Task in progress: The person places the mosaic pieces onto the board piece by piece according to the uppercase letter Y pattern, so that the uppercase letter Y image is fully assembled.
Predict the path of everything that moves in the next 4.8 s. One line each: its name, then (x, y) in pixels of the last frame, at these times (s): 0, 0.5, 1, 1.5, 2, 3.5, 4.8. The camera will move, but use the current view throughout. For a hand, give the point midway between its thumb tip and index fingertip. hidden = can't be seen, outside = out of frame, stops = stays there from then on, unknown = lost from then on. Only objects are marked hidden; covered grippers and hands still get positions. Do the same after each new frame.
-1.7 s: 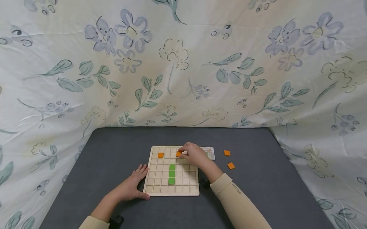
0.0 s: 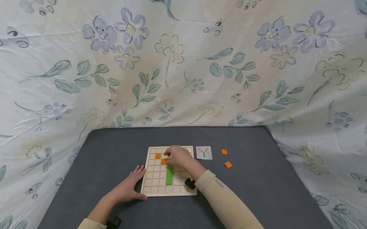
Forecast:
orange square mosaic tile: (228, 165) (228, 165) (228, 165) (228, 165) (228, 165) (211, 159) (183, 158)
right hand: (165, 160) (177, 158) (194, 158) (219, 158) (232, 167) (213, 161) (183, 159)

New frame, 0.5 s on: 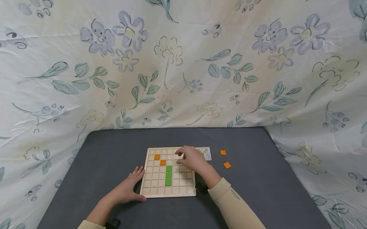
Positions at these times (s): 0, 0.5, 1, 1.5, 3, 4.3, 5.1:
orange square mosaic tile: (227, 165) (227, 165) (227, 165) (227, 165) (211, 160) (182, 159) (175, 162)
right hand: (177, 159) (194, 159) (218, 159) (231, 168) (212, 162) (183, 160) (175, 163)

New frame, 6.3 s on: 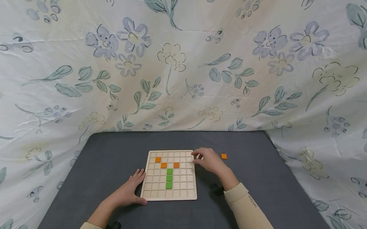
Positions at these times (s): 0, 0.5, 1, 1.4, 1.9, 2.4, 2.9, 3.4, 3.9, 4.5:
orange square mosaic tile: (224, 156) (224, 156) (224, 156) (224, 156) (224, 156) (217, 154) (205, 154) (194, 155) (186, 159) (182, 157)
right hand: (193, 159) (206, 158) (219, 157) (224, 156) (224, 157) (219, 156) (205, 155) (194, 157) (186, 161) (182, 158)

